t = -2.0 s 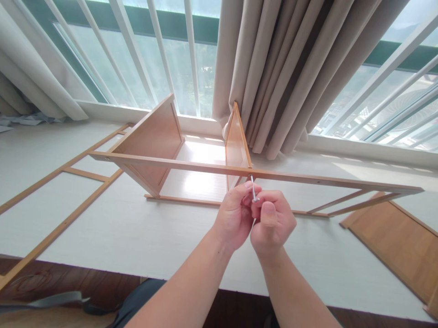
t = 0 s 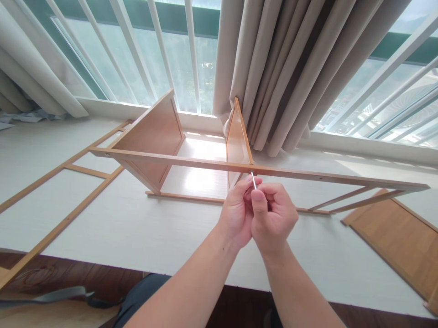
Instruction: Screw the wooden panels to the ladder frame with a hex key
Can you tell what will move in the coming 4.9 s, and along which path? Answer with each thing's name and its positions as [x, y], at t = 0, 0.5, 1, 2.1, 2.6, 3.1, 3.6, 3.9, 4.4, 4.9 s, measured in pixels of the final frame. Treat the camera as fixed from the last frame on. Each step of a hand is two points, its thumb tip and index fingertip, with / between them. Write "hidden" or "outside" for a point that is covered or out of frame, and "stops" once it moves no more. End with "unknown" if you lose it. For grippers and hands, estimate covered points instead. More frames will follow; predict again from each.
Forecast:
left hand: [253, 175]/[255, 184] [253, 175]/[255, 185] [254, 174]/[256, 184] [250, 176]/[255, 186] [248, 186]/[248, 204] [249, 189]/[249, 207] stops
right hand: [253, 190]/[254, 200] [257, 190]/[253, 200] [261, 190]/[252, 199] [264, 194]/[252, 199] stops

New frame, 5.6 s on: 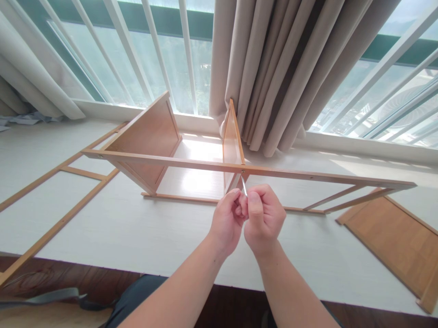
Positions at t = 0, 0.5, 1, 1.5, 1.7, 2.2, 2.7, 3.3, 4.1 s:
left hand: [242, 190]/[240, 208] [239, 186]/[242, 204] [240, 189]/[243, 191] [241, 183]/[245, 192] [245, 184]/[244, 193] [246, 181]/[248, 194] [245, 179]/[245, 191] [245, 178]/[248, 191] [240, 187]/[241, 197]
right hand: [251, 194]/[244, 205] [250, 191]/[248, 199] [249, 188]/[248, 207] [243, 192]/[245, 211] [239, 195]/[247, 212] [235, 200]/[245, 209] stops

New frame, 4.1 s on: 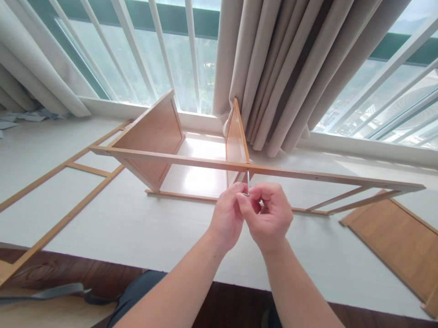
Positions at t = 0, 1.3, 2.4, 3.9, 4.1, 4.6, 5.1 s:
right hand: [241, 197]/[251, 196] [246, 193]/[253, 197] [254, 191]/[250, 202] [260, 191]/[251, 203] [258, 193]/[251, 207] [252, 193]/[253, 203] [245, 201]/[250, 207]

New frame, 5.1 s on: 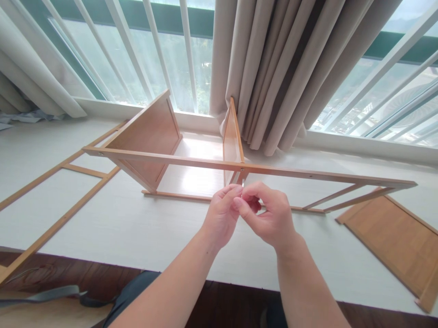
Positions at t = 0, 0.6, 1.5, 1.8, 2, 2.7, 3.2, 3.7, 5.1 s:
left hand: [245, 186]/[244, 201] [246, 182]/[249, 195] [244, 179]/[248, 188] [244, 177]/[247, 189] [245, 178]/[246, 190] [245, 177]/[247, 190] [243, 177]/[244, 192] [242, 179]/[243, 191] [246, 191]/[244, 206]
right hand: [239, 201]/[244, 206] [233, 200]/[245, 200] [230, 195]/[247, 197] [231, 193]/[248, 200] [231, 192]/[247, 200] [232, 194]/[246, 201] [232, 195]/[244, 204] [234, 193]/[245, 204] [234, 190]/[249, 204]

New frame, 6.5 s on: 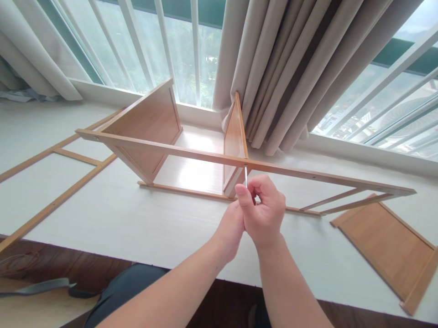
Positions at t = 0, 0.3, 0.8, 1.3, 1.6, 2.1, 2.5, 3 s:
left hand: [256, 200]/[256, 209] [257, 201]/[264, 206] [258, 202]/[261, 197] [257, 202]/[266, 200] [254, 200]/[266, 201] [253, 201]/[267, 205] [254, 204]/[267, 209] [253, 203]/[266, 209]
right hand: [237, 186]/[250, 200] [238, 186]/[250, 200] [240, 187]/[250, 203] [242, 187]/[249, 202] [242, 187]/[249, 203] [245, 187]/[248, 203] stops

